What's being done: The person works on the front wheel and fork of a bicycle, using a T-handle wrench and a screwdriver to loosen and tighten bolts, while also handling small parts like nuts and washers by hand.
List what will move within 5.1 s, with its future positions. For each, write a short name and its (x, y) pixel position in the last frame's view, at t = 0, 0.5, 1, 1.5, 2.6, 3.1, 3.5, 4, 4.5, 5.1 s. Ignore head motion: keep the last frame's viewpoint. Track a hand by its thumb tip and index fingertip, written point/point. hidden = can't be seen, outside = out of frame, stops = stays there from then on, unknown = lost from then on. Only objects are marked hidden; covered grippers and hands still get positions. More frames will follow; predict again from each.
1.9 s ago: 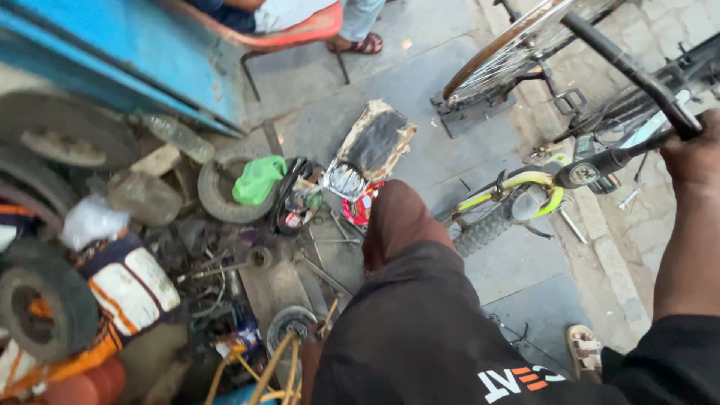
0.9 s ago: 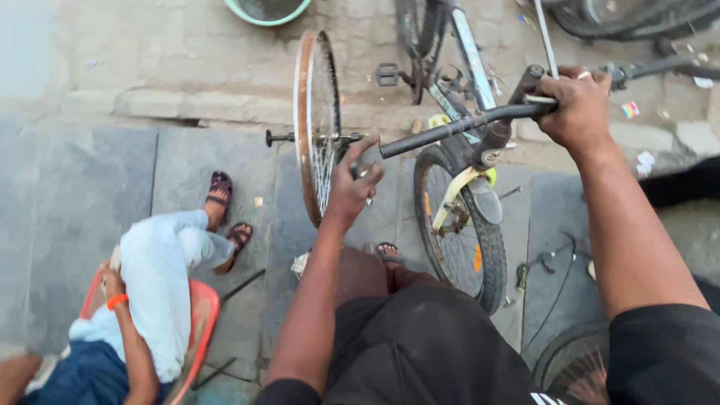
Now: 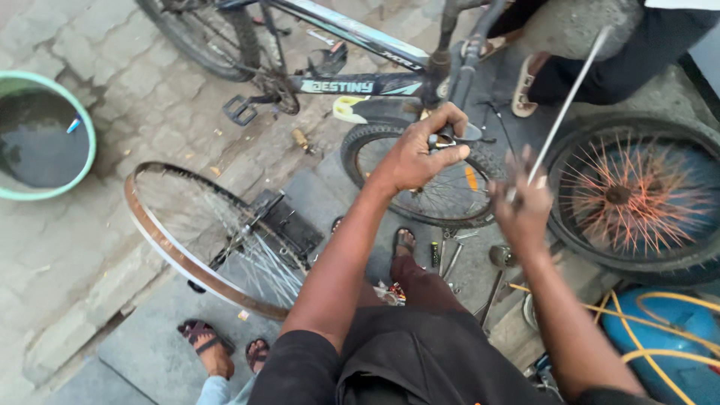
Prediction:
dark Destiny bicycle with pale yellow fork: (340, 85) (471, 89) (501, 99) (499, 97) (352, 93) (352, 93) (352, 93) (352, 93) (346, 80) (350, 87)
steel T-handle socket wrench: (561, 115) (479, 311) (496, 303) (491, 306) (388, 252) (390, 230) (428, 230) (479, 232) (497, 141) (502, 132)
gray brake pad with threaded stud: (440, 141) (477, 124) (544, 127) (562, 114) (367, 173) (377, 181) (391, 172) (412, 171) (420, 156) (415, 158)
left hand: (466, 153)/(457, 133) (506, 131)/(496, 117) (567, 125)/(558, 108) (589, 117)/(597, 83) (378, 162)/(378, 170) (391, 177)/(385, 179) (401, 170)/(400, 171) (422, 173)/(417, 165) (425, 160)/(418, 140) (424, 163)/(422, 140)
right hand: (490, 185)/(507, 162) (475, 308)/(473, 308) (494, 313)/(495, 298) (494, 319)/(491, 309) (401, 251)/(399, 241) (402, 251)/(401, 239) (432, 247)/(437, 240) (440, 241)/(436, 240) (453, 137)/(463, 144) (461, 138)/(468, 141)

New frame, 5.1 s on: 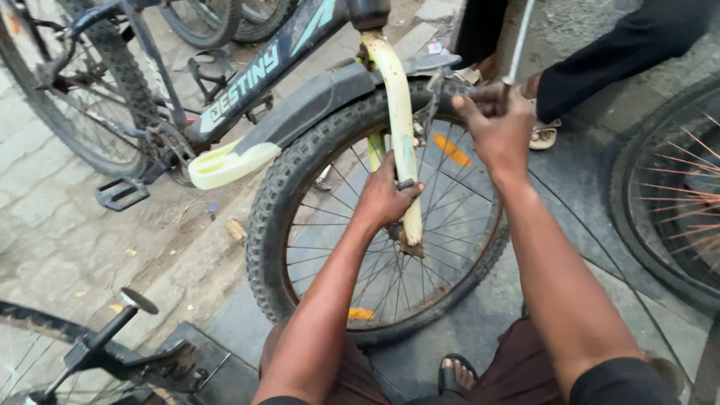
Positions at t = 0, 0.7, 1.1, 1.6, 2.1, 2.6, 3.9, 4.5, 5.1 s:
dark Destiny bicycle with pale yellow fork: (244, 85) (246, 84) (240, 88) (230, 94) (227, 94) (223, 87) (220, 101) (212, 102) (226, 99)
steel T-handle socket wrench: (521, 40) (494, 221) (483, 203) (474, 199) (457, 222) (477, 202) (486, 196) (481, 186) (585, 277)
gray brake pad with threaded stud: (405, 185) (401, 163) (399, 158) (396, 159) (391, 160) (395, 154) (391, 153) stops
left hand: (423, 185)/(404, 152) (425, 167)/(406, 135) (425, 157)/(411, 135) (421, 159)/(409, 134) (418, 154)/(407, 133) (418, 152)/(386, 118) (421, 162)/(407, 124) (418, 162)/(404, 124) (421, 165)/(409, 132)
right hand: (457, 97)/(472, 100) (521, 275)/(520, 257) (531, 259)/(510, 249) (521, 257)/(503, 247) (482, 308)/(480, 231) (491, 241)/(504, 250) (489, 219)/(513, 220) (479, 197)/(504, 193) (596, 302)/(601, 300)

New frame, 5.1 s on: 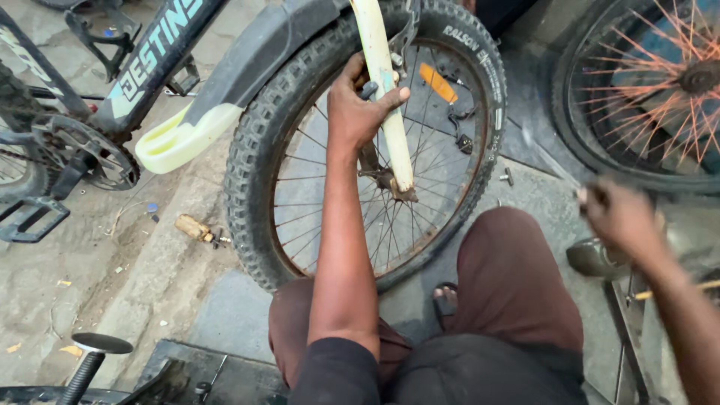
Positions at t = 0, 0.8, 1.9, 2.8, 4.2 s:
dark Destiny bicycle with pale yellow fork: (160, 47) (173, 32) (168, 46) stops
left hand: (409, 95)/(388, 60) (360, 65)/(374, 62) (362, 55)/(379, 67) stops
right hand: (581, 200)/(584, 198) (424, 84)/(432, 68) (411, 76)/(406, 61) (404, 72)/(401, 64) (404, 72)/(404, 63)

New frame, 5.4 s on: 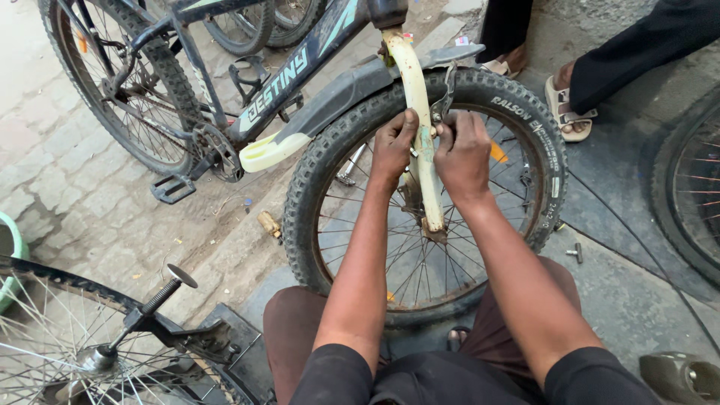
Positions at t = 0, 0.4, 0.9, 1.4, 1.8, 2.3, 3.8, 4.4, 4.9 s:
gray brake pad with threaded stud: hidden hidden hidden hidden hidden hidden (407, 257) (400, 280) (407, 287)
small silver nut: hidden hidden hidden hidden hidden hidden (413, 254) (427, 278) hidden
left hand: (413, 111)/(428, 124) (413, 109)/(424, 123) (406, 105)/(422, 125) (413, 113)/(424, 122) (412, 110)/(424, 120) (408, 107)/(423, 122) (393, 257)/(395, 250) (391, 276)/(395, 272) (398, 286)/(399, 283)
right hand: (446, 128)/(449, 123) (447, 123)/(453, 108) (432, 123)/(432, 117) (437, 117)/(447, 108) (435, 117)/(434, 110) (447, 118)/(436, 108) (420, 256)/(418, 244) (420, 282)/(421, 265) (429, 282)/(420, 285)

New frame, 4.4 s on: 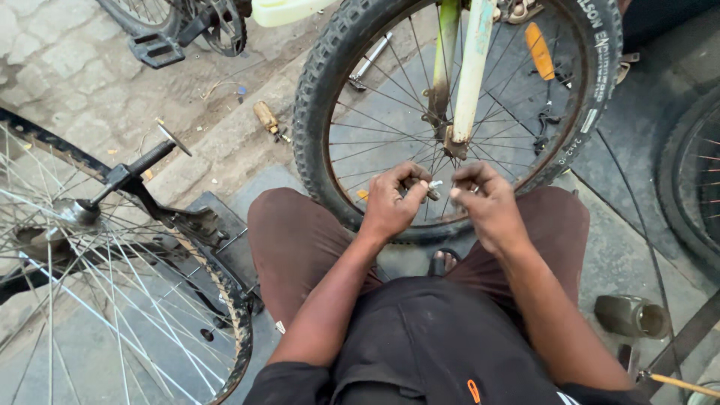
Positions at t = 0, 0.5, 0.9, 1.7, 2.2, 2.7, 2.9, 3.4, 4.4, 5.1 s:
gray brake pad with threaded stud: (430, 188) (427, 203) (429, 213) (429, 209) (426, 207) (426, 204) (436, 193) (435, 197) (434, 202) (436, 204)
small silver nut: (456, 192) hidden hidden hidden hidden (415, 229) hidden hidden hidden hidden
left hand: (421, 183)/(425, 180) (421, 198)/(421, 196) (422, 208)/(423, 207) (422, 203)/(422, 198) (420, 199)/(420, 194) (425, 185)/(435, 194) (431, 197)/(432, 195) (435, 206)/(429, 198) stops
right hand: (447, 195)/(452, 179) (449, 203)/(437, 205) (444, 218)/(441, 207) (445, 203)/(454, 186) (431, 218)/(435, 205) (432, 213)/(429, 218) (445, 201)/(443, 214) (453, 209)/(453, 197) (445, 207)/(437, 208) (451, 200)/(434, 204)

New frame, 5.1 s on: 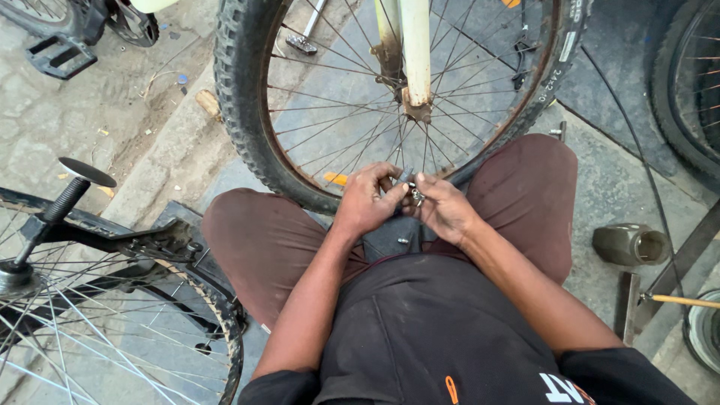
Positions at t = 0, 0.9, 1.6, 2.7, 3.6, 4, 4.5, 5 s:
dark Destiny bicycle with pale yellow fork: (245, 17) (245, 17) (245, 17) (245, 17) (245, 17) (245, 17) outside outside
gray brake pad with threaded stud: (405, 179) (392, 162) (399, 169) (423, 107) outside outside stops
small silver nut: hidden (373, 210) (376, 214) (374, 150) (378, 28) (373, 13) stops
left hand: (402, 186)/(397, 172) (391, 170)/(389, 165) (397, 173)/(397, 173) (404, 96)/(410, 112) outside outside outside outside
right hand: (421, 172)/(404, 178) (420, 185)/(408, 177) (422, 174)/(418, 168) (444, 93)/(436, 96) outside outside outside outside

